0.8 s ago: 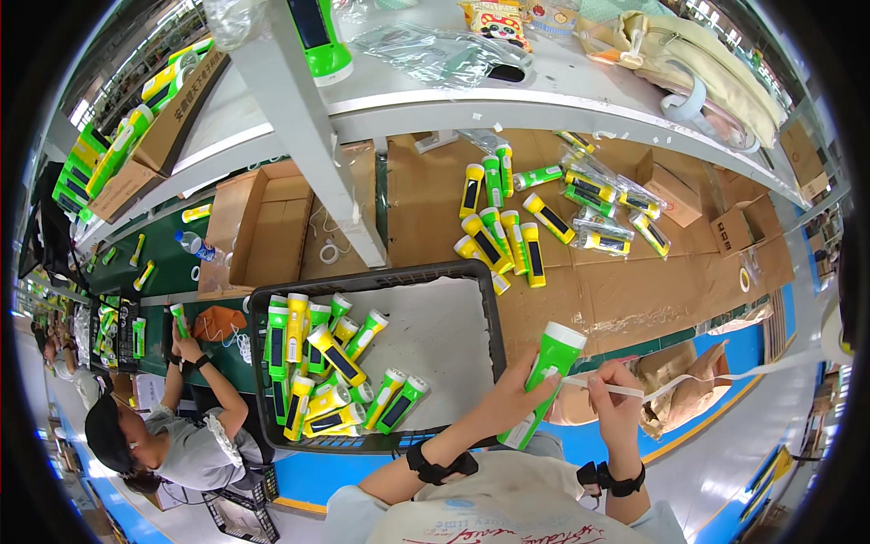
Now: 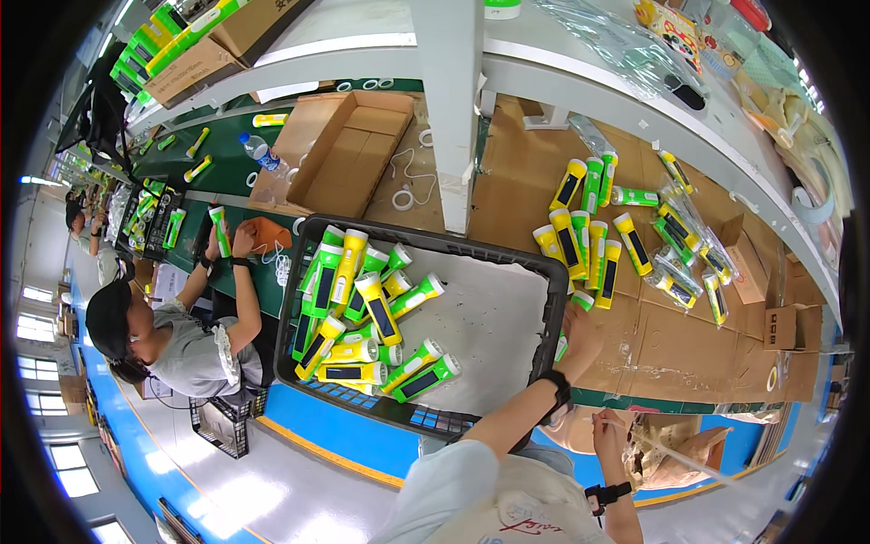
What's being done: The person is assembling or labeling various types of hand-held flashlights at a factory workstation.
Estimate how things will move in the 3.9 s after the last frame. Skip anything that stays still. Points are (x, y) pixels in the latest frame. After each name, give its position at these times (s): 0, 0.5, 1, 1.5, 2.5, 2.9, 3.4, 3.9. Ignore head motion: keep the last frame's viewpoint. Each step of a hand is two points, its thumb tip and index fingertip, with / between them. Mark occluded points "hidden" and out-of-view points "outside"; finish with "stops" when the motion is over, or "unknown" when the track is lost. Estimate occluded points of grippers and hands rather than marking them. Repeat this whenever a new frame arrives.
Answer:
green flashlight with white rim: (563, 341) (577, 325) stops
green and yellow flashlight: (378, 309) (385, 303) (420, 344) (422, 395) (403, 408) (440, 421) (490, 408) (594, 332)
long white label strip: (673, 454) (692, 450) (634, 429) (592, 475) (599, 475) (631, 428) (675, 431) (696, 462)
left hand: (589, 326)/(579, 308) (401, 314)/(369, 295) (416, 336)/(440, 327) (428, 384)/(446, 366) (392, 385)/(430, 378) (446, 395)/(468, 386) (503, 399)/(505, 384) (607, 326)/(595, 324)
right hand: (596, 415)/(599, 422) (593, 393)/(593, 403) (508, 399)/(507, 404) (493, 407)/(491, 407) (464, 408)/(482, 401) (483, 449)/(506, 400) (584, 411)/(579, 415) (596, 446)/(601, 448)

